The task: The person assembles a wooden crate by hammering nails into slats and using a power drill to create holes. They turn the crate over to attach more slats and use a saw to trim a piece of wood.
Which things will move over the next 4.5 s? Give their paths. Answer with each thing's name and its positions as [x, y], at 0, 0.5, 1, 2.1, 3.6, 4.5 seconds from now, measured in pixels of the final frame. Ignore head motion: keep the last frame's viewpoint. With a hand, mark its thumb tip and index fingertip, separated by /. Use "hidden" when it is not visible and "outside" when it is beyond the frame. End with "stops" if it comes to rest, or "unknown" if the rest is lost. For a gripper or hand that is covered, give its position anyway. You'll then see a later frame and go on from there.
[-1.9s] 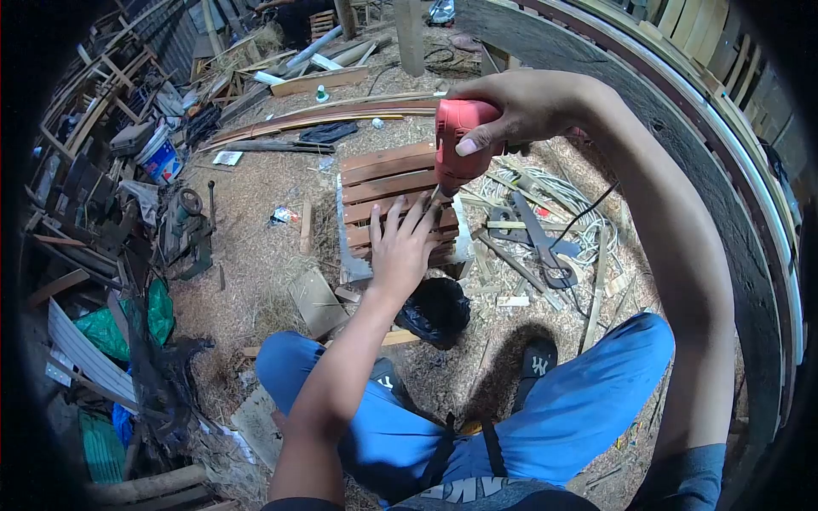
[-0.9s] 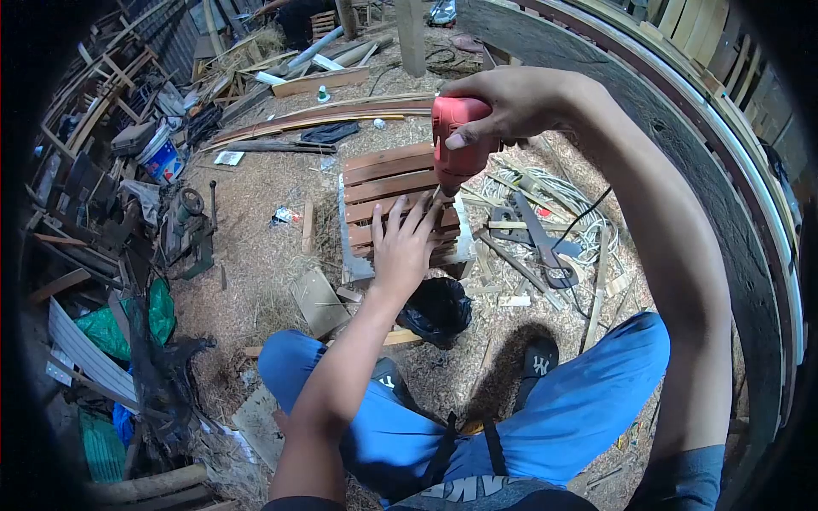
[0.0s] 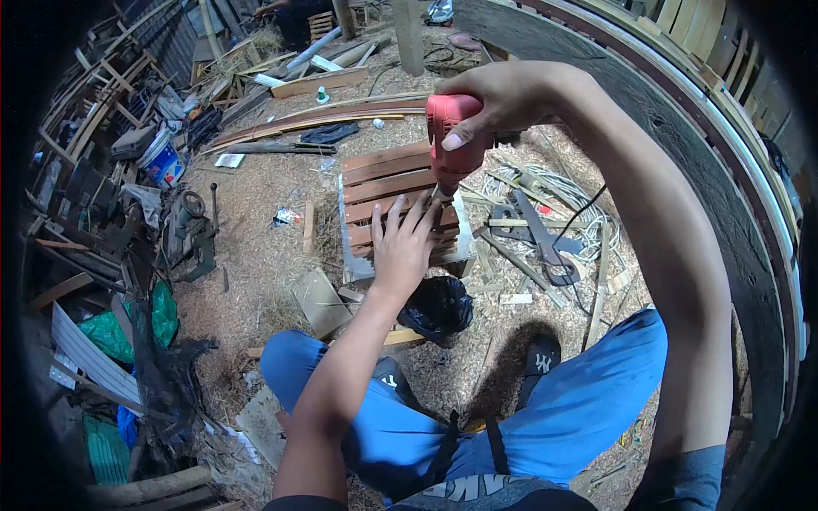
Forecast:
red power drill: [455, 139] [455, 141] [470, 131] [529, 284] [509, 289] [509, 289]
right hand: [448, 152]/[451, 118] [448, 155]/[445, 113] [474, 136]/[463, 91] [543, 276]/[533, 275] [438, 311]/[438, 302] [447, 313]/[446, 301]

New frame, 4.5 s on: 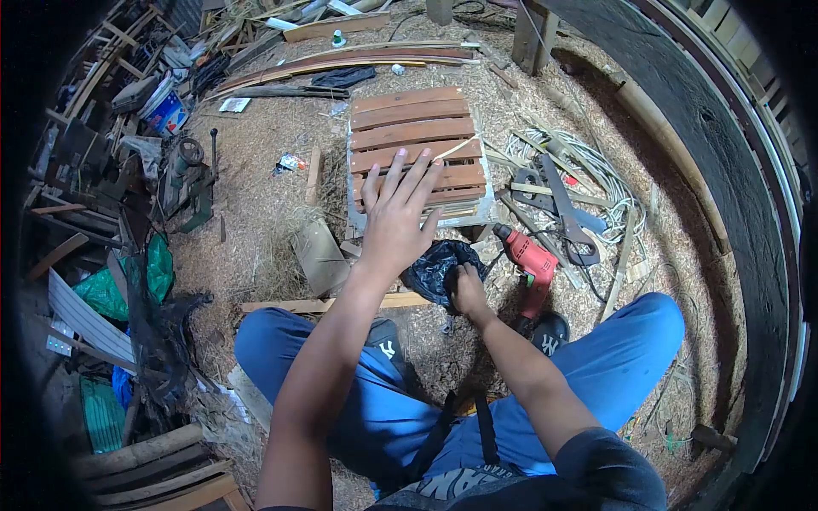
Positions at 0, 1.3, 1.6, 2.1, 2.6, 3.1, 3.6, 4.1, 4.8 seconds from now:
small nail: hidden [484, 248] [519, 210] [504, 158] [473, 145] [470, 150] [471, 151] hidden hidden
right hand: [457, 280]/[457, 266] [481, 248]/[476, 247] [513, 212]/[515, 203] [513, 156]/[509, 146] [480, 142]/[480, 136] [480, 151]/[479, 141] [481, 156]/[477, 144] [542, 189]/[542, 181] [535, 225]/[533, 221]

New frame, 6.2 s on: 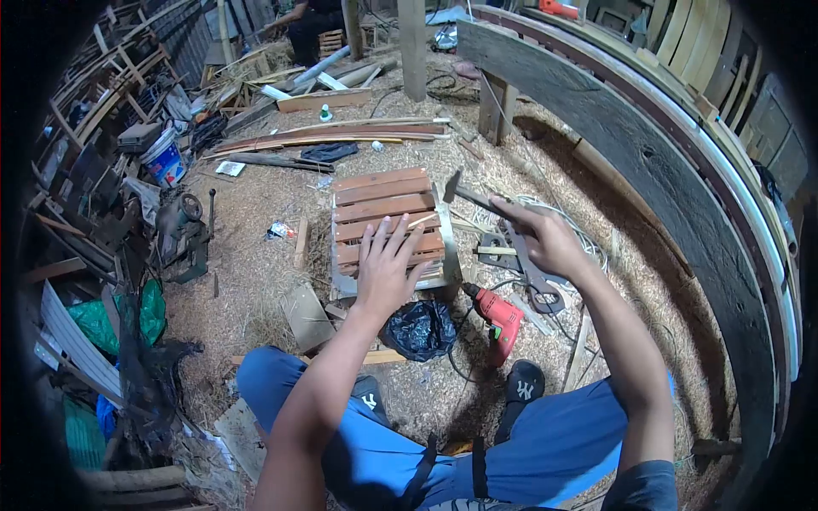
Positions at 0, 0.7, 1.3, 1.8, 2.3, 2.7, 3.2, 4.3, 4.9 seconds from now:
hammer: [483, 202] [466, 218] [488, 166] [464, 225] [477, 191] [493, 211] [498, 286] [518, 306] [518, 306]
left hand: [426, 261]/[421, 224] [424, 258]/[420, 224] [423, 259]/[420, 223] [423, 259]/[420, 224] [423, 259]/[420, 224] [424, 260]/[406, 217] [428, 261]/[408, 224] [432, 197]/[412, 173] [406, 181]/[393, 155]
right hand: [521, 228]/[496, 196] [515, 241]/[481, 211] [515, 223]/[493, 184] [509, 245]/[481, 211] [512, 247]/[479, 210] [510, 241]/[502, 208] [506, 295]/[506, 282] [534, 217]/[551, 162] [508, 164]/[522, 132]

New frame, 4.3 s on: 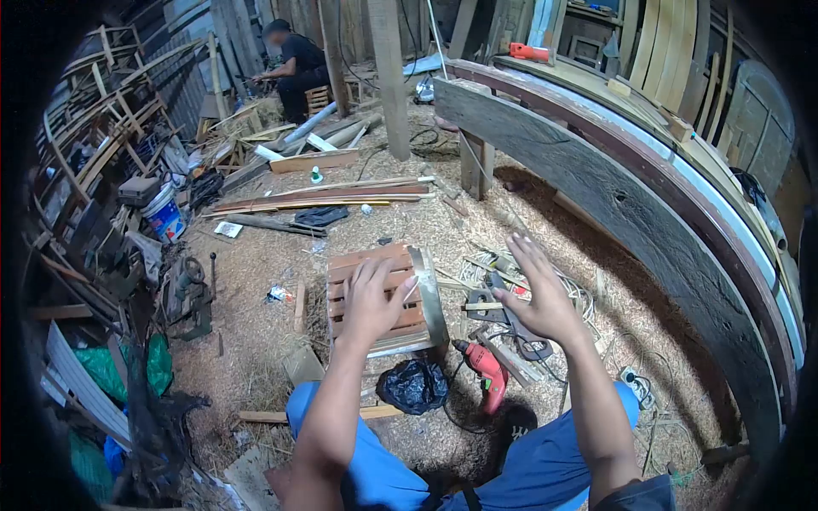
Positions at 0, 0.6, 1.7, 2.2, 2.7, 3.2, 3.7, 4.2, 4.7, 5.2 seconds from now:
hand saw: [516, 318] [516, 318] [516, 318] [516, 318] [516, 318] [516, 318] [516, 318] [516, 318] [513, 318] [534, 299]
left hand: [410, 279]/[392, 256] [388, 261]/[375, 236] outside outside outside outside [575, 62]/[550, 61] [499, 312]/[495, 297] [474, 368]/[472, 355] [486, 350]/[484, 337]
right hand: [500, 292]/[514, 239] [479, 238]/[492, 203] unknown

